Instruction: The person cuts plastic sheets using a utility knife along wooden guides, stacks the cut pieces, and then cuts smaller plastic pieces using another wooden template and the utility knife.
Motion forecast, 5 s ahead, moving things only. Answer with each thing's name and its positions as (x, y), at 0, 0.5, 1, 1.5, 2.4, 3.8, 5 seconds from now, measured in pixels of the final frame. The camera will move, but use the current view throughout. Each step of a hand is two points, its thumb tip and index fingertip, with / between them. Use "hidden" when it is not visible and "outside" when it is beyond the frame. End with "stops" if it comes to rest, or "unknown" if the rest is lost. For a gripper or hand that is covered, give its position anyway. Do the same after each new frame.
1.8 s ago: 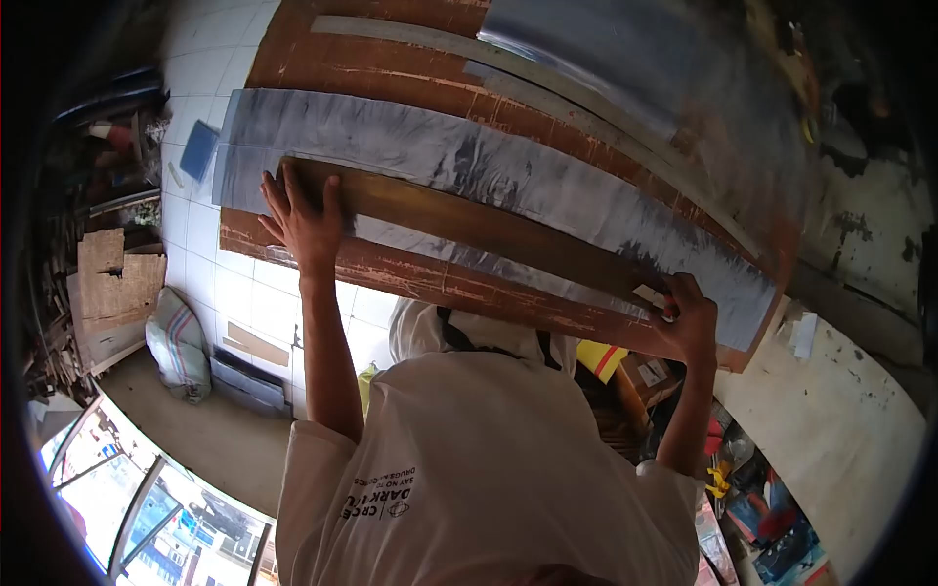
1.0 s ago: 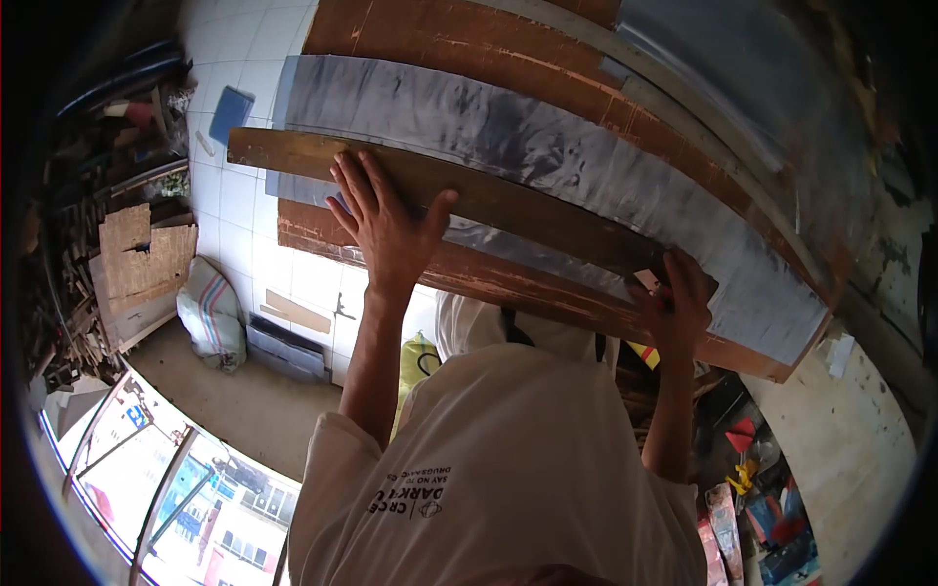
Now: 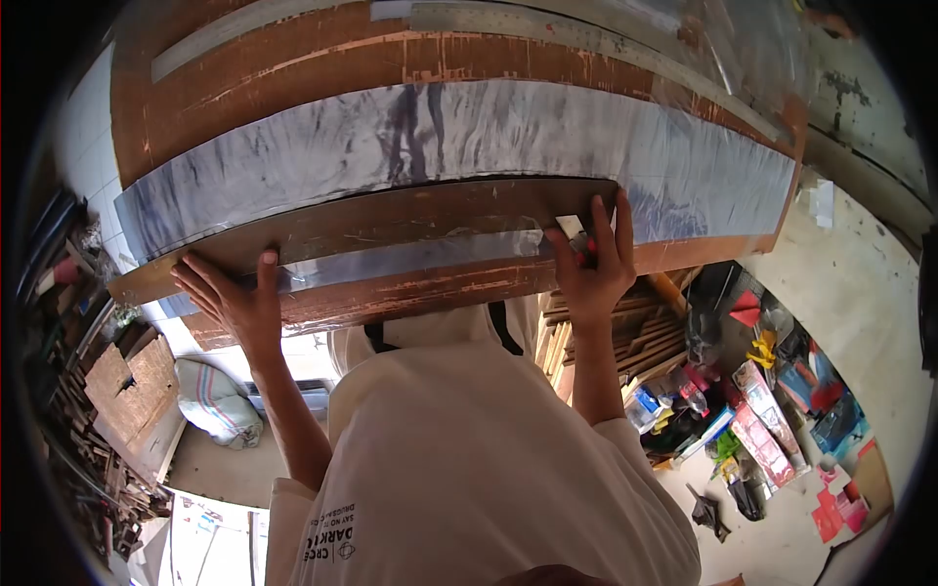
long brown wooden straightedge: (374, 218) (400, 211) (393, 212) (381, 213) (316, 226) (323, 211) (272, 235)
red utility knife: (583, 242) (583, 236) (587, 238) (589, 239) (592, 235) (580, 238) (345, 201)
right hand: (551, 230)/(596, 197) (555, 222)/(597, 192) (549, 224)/(595, 193) (550, 223)/(594, 193) (556, 222)/(592, 192) (555, 230)/(588, 193) (399, 203)/(326, 188)

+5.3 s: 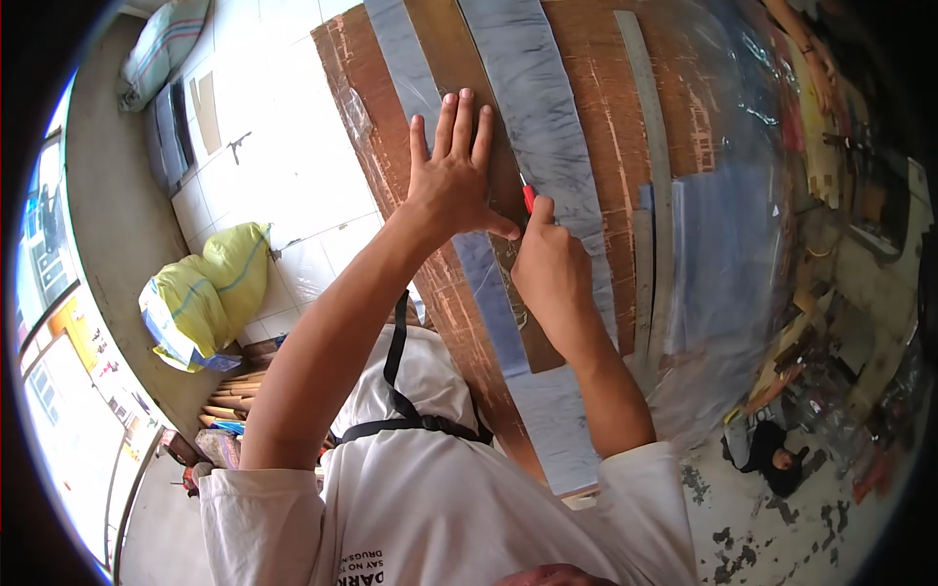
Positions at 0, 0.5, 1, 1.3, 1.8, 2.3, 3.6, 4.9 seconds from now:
long brown wooden straightedge: (481, 125) (478, 133) (482, 138) (482, 134) (476, 139) hidden (483, 144) (480, 141)
red utility knife: (529, 199) (539, 228) (554, 292) (564, 290) (539, 182) (522, 177) (563, 303) (526, 186)
right hand: (526, 239)/(540, 214) (543, 265)/(550, 248) (561, 329)/(570, 307) (576, 326)/(582, 306) (537, 219)/(550, 197) (511, 221)/(534, 198) (567, 331)/(581, 316) (517, 225)/(540, 205)

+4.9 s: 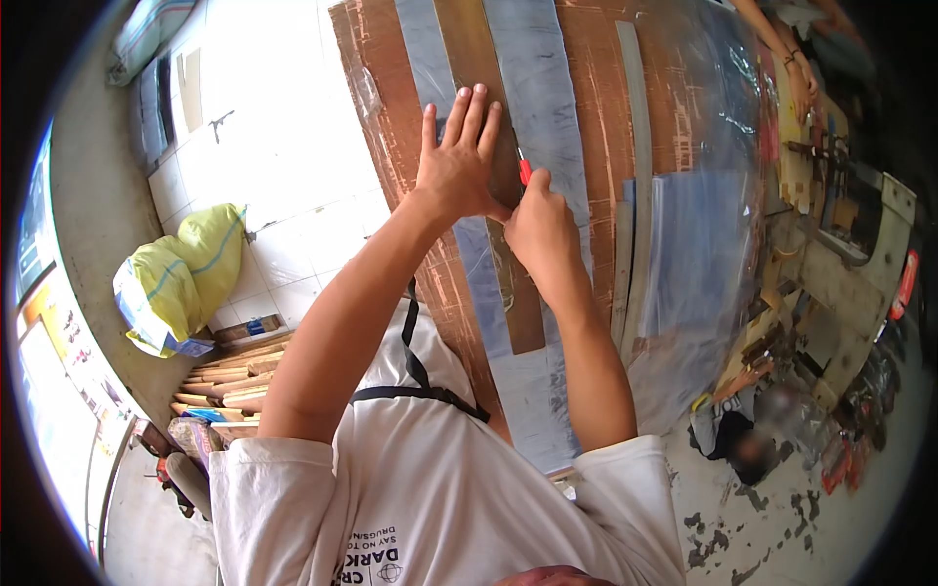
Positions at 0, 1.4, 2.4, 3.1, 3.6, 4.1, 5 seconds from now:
red utility knife: (525, 173) (557, 313) (539, 333) (549, 335) (570, 350) (574, 416) (580, 418)
right hand: (514, 207)/(537, 191) (558, 334)/(567, 318) (507, 335)/(550, 311) (510, 338)/(549, 318) (537, 345)/(557, 330) (566, 404)/(577, 411) (501, 301)/(550, 281)

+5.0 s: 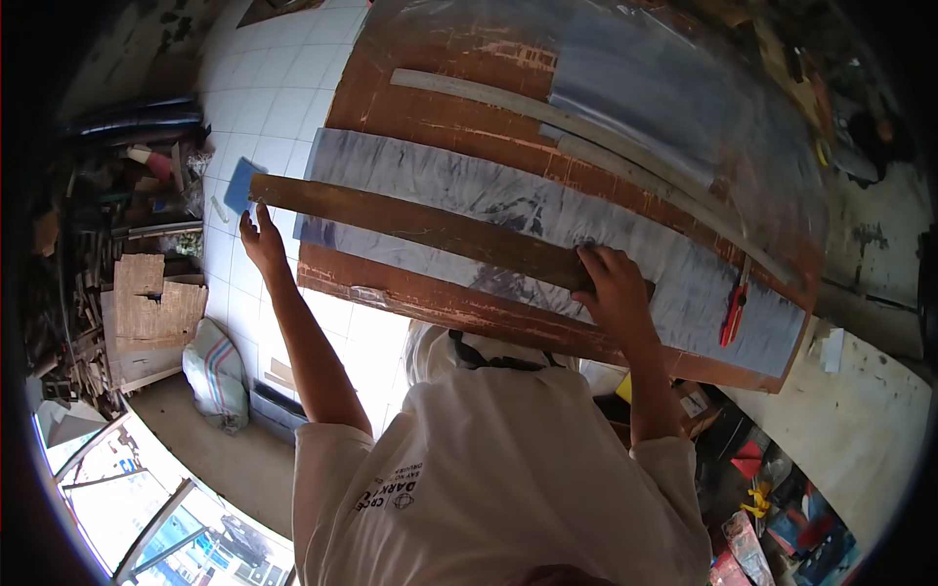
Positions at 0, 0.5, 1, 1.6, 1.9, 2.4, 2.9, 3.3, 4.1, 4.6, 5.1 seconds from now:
long brown wooden straightedge: (447, 230) (447, 228) (498, 146) (501, 146) (512, 150) stops
long bluish plastic strip stack: (506, 283) (506, 283) (506, 283) (506, 283) (485, 251) (489, 246) (496, 257) (478, 258) (491, 272) (460, 249) (438, 246)
left hand: (257, 205)/(247, 210) (255, 186)/(257, 179) (301, 118)/(306, 127) (316, 137)/(302, 132) (308, 207)/(294, 201) (282, 202)/(279, 204) (372, 250)/(379, 231) (395, 287)/(374, 260) (424, 315)/(411, 285) (356, 245)/(368, 243) (295, 235)/(293, 238)
right hand: (578, 300)/(583, 253) (595, 296)/(595, 249) (661, 222)/(661, 177) (660, 225)/(660, 183) (620, 229)/(625, 205) (553, 248)/(558, 228) (526, 204)/(528, 197) (482, 200)/(501, 196) (477, 195)/(502, 190) (479, 194)/(500, 194) (472, 241)/(476, 212)

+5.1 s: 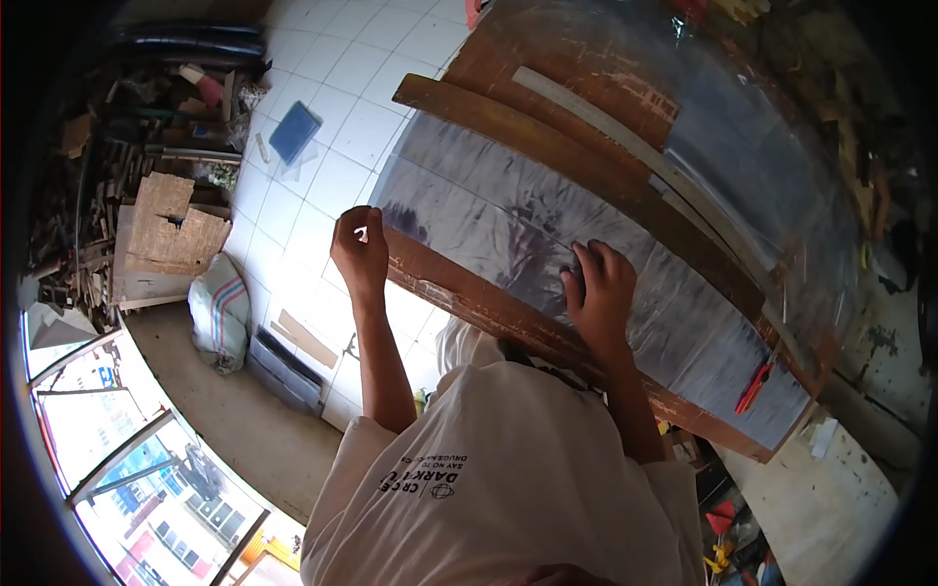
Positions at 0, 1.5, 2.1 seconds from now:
long bluish plastic strip stack: (545, 275) (546, 273) (620, 315)
left hand: (376, 212)/(371, 213) (406, 145)/(402, 150) (352, 143)/(367, 142)
right hand: (568, 273)/(580, 246) (556, 264)/(558, 254) (575, 271)/(577, 262)

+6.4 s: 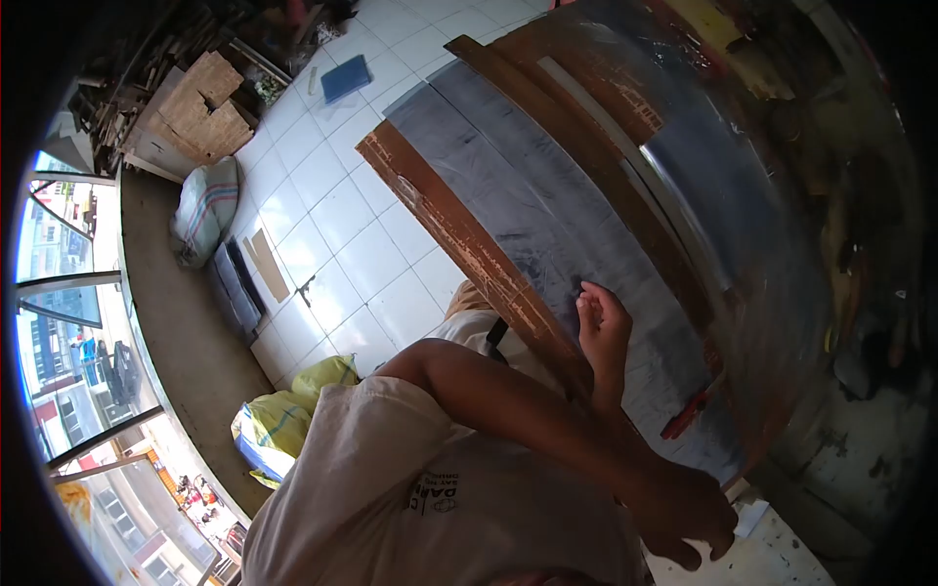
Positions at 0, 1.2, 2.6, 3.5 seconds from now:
long bluish plastic strip stack: (550, 264) (481, 189) (405, 92) (402, 93)
right hand: (579, 298)/(581, 282) (465, 186)/(465, 183) (390, 80)/(419, 63) (385, 90)/(419, 63)

